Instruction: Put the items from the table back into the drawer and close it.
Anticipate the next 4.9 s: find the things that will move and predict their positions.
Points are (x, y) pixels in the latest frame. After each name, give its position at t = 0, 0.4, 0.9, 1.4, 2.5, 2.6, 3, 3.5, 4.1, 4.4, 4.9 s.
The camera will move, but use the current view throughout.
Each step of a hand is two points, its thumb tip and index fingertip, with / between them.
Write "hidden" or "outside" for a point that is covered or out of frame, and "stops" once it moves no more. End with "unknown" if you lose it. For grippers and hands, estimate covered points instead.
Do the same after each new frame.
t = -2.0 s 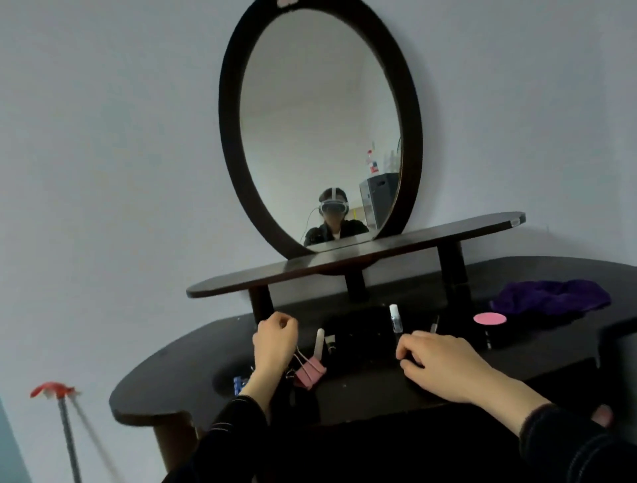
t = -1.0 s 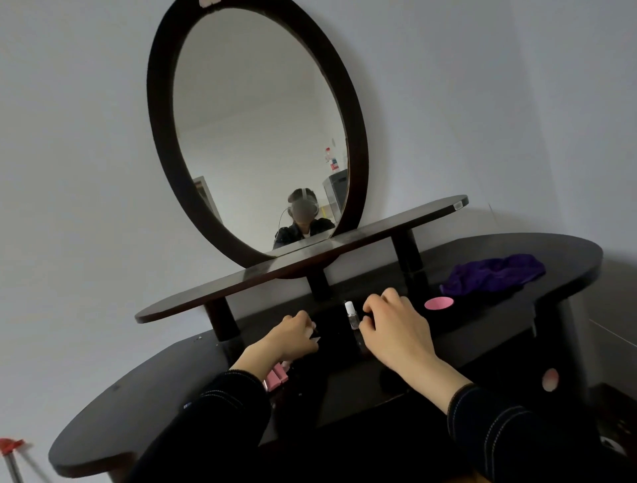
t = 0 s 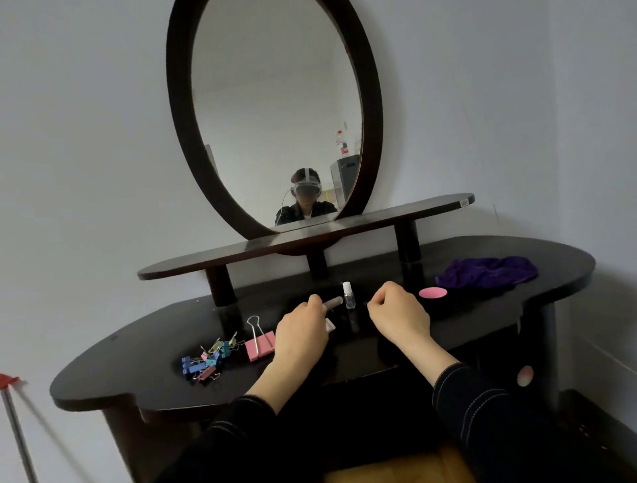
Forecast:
grayish-pink cosmetic stick: (331, 304) (336, 313) (328, 313) (375, 470) outside outside outside outside outside outside outside
pale pink cosmetic stick with blue label: (329, 325) (328, 324) (325, 324) outside outside outside outside outside stops
black and silver makeup brush: hidden (364, 306) (374, 294) (393, 459) outside outside outside outside outside stops
left hand: (317, 315)/(316, 312) (324, 325)/(321, 316) (315, 312)/(317, 316) (355, 440)/(367, 459) outside outside outside outside outside stops
right hand: (377, 298)/(376, 301) (375, 298)/(370, 301) (383, 294)/(378, 286) (377, 429)/(376, 444) outside outside outside outside outside outside outside

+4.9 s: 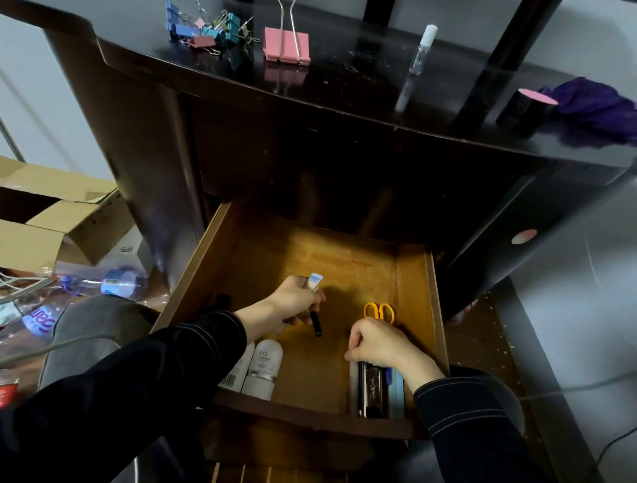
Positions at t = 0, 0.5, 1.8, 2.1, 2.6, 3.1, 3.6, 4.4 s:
pale pink cosmetic stick with blue label: (311, 287) (329, 302) (342, 352) (345, 367) (344, 385) stops
black and silver makeup brush: (315, 320) (316, 332) (304, 313) (305, 314) (306, 310) (324, 328) (337, 334) (335, 378)
left hand: (314, 299)/(320, 301) (331, 315)/(336, 315) (308, 301)/(319, 292) (306, 302)/(320, 280) (306, 301)/(315, 265) (331, 323)/(343, 315) (316, 311)/(322, 309) (315, 301)/(321, 308)
right hand: (343, 354)/(351, 352) (341, 296)/(337, 289) (342, 320)/(343, 318) (340, 335)/(345, 335) (339, 360)/(346, 357) (342, 298)/(338, 291) (347, 306)/(345, 300) (334, 350)/(332, 345)

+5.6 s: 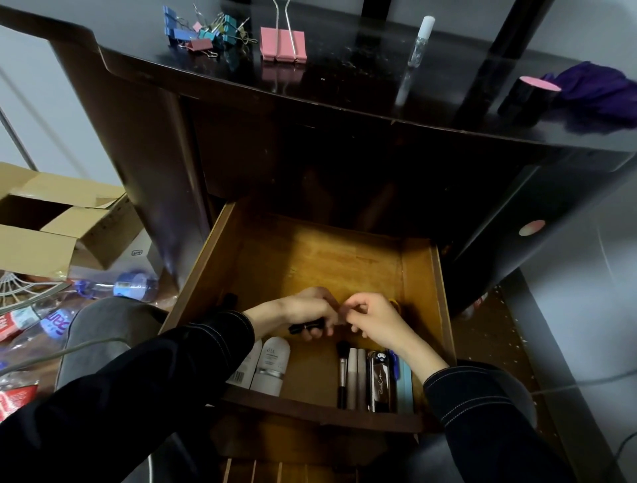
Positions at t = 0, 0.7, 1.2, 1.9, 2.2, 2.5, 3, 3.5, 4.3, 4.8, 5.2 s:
small beige tube with black cap: (311, 325) (325, 367) (328, 376) (332, 389) (334, 389) (329, 384) stops
bunch of small colorful binder clips: (207, 32) (207, 32) (207, 32) (207, 32) (207, 32) (207, 32) (207, 32) (207, 32) (208, 29) (221, 45) (237, 68)
left hand: (328, 327)/(336, 314) (331, 346)/(332, 328) (334, 361)/(334, 334) (334, 371)/(335, 349) (334, 371)/(334, 349) (330, 342)/(325, 331) (268, 186)/(278, 190) (234, 22)/outside (148, 97)/(164, 100) (172, 85)/(234, 98) (192, 87)/(268, 114)
right hand: (341, 309)/(337, 314) (353, 319)/(354, 329) (351, 336)/(349, 335) (349, 345)/(351, 346) (348, 345)/(350, 345) (349, 323)/(348, 328) (336, 156)/(321, 154) (270, 61)/(258, 20) (163, 28)/outside (197, 48)/(199, 53) (204, 70)/(210, 70)

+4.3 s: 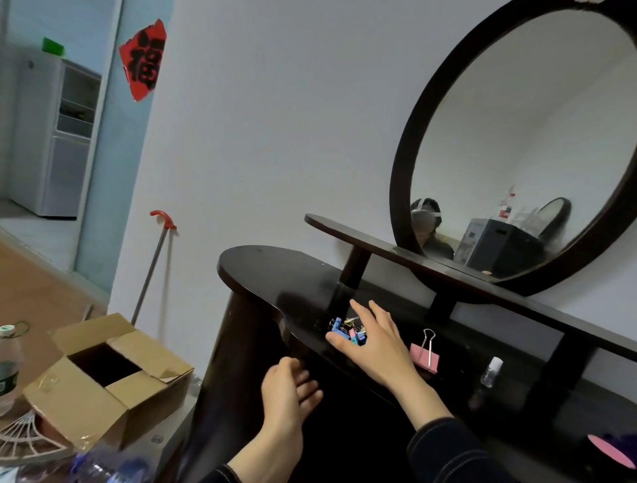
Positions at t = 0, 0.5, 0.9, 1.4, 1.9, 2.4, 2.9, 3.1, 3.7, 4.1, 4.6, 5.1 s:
bunch of small colorful binder clips: (349, 331) (354, 342) (369, 372) (373, 459) outside outside outside outside outside outside outside outside
left hand: (298, 362)/(305, 365) (318, 362)/(355, 383) (333, 371)/(379, 404) (386, 440)/(407, 434) outside outside outside outside outside outside outside outside
right hand: (330, 333)/(352, 300) (341, 342)/(341, 345) (351, 370)/(354, 371) (371, 434)/(357, 437) outside outside outside outside outside outside outside outside

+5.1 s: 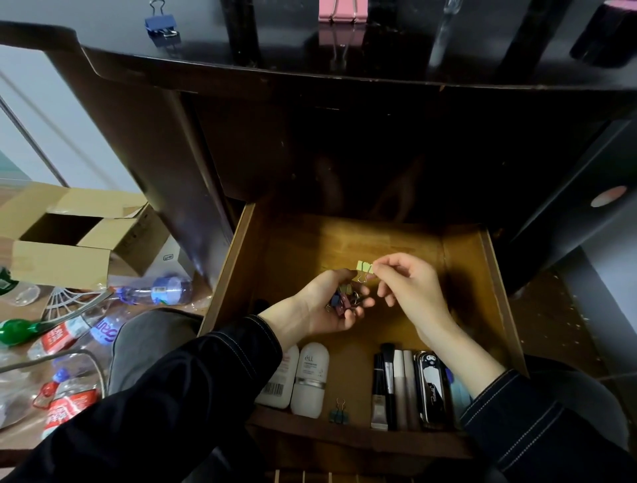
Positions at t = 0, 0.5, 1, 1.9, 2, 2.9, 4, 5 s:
bunch of small colorful binder clips: (345, 298) (338, 288) (339, 291) (332, 293) (332, 293) (339, 296) (342, 300) (328, 287)
small yellow binder clip: (364, 268) (354, 278) (354, 288) (360, 385) (360, 398) (357, 420) stops
small pink binder clip: hidden hidden hidden hidden hidden hidden (357, 287) (342, 363)
left hand: (354, 277)/(366, 296) (357, 275)/(357, 282) (359, 280)/(363, 282) (346, 284)/(346, 285) (347, 283)/(347, 285) (355, 287)/(355, 288) (354, 278)/(362, 293) (332, 273)/(339, 277)
right hand: (377, 267)/(373, 268) (359, 283)/(361, 282) (362, 280)/(361, 271) (356, 376)/(353, 376) (357, 387)/(354, 386) (361, 395)/(372, 398) (367, 277)/(364, 283) (340, 355)/(350, 353)

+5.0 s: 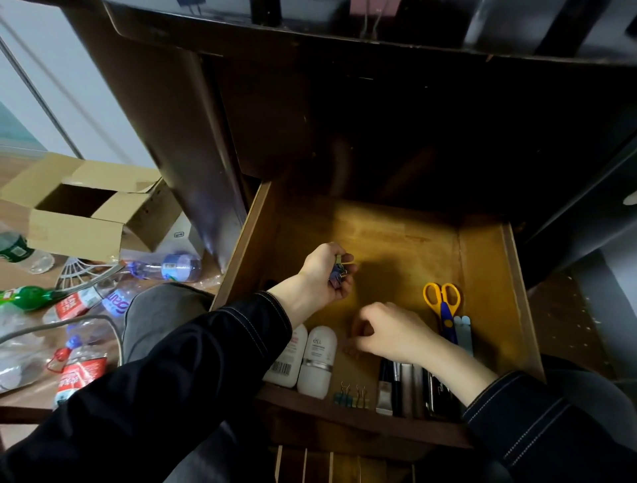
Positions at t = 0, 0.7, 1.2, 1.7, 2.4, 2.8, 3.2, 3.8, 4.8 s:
bunch of small colorful binder clips: (339, 272) (339, 270) (343, 275) (355, 289) (355, 279) (341, 269) (344, 273) (344, 272) (354, 296)
small pink binder clip: (350, 348) (344, 388) stops
small yellow binder clip: hidden hidden (352, 263) (364, 268) (374, 265) (367, 314) (365, 380) (361, 392) (362, 391)
left hand: (344, 258)/(351, 262) (345, 258)/(352, 262) (343, 260)/(357, 266) (363, 256)/(376, 283) (367, 265)/(368, 271) (346, 248)/(353, 260) (349, 261)/(357, 265) (349, 262)/(358, 266) (367, 280)/(370, 286)
right hand: (348, 341)/(357, 339) (348, 373)/(358, 374) (368, 286)/(375, 303) (374, 268)/(371, 268) (385, 259)/(390, 261) (373, 306)/(373, 310) (370, 364)/(369, 367) (367, 375)/(362, 381) (386, 272)/(382, 275)

